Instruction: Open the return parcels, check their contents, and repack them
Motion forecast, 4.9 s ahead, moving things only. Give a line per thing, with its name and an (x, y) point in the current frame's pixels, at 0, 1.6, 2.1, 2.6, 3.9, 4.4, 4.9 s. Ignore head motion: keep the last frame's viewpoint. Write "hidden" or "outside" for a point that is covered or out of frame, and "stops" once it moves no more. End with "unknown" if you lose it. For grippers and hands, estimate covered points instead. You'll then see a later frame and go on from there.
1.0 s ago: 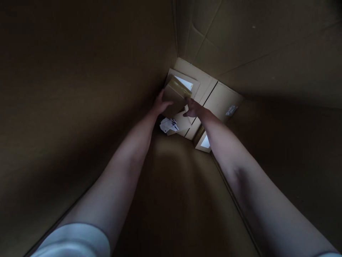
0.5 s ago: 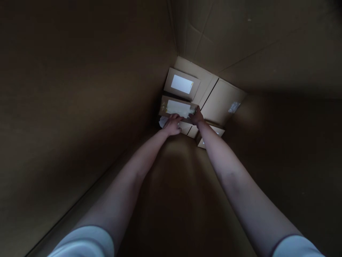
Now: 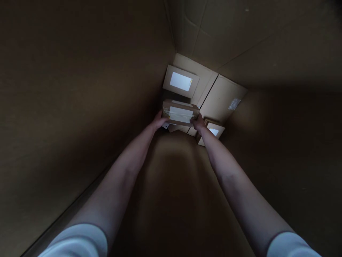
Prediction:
small taped cardboard parcel with white label: (181, 114) hidden hidden outside outside outside outside

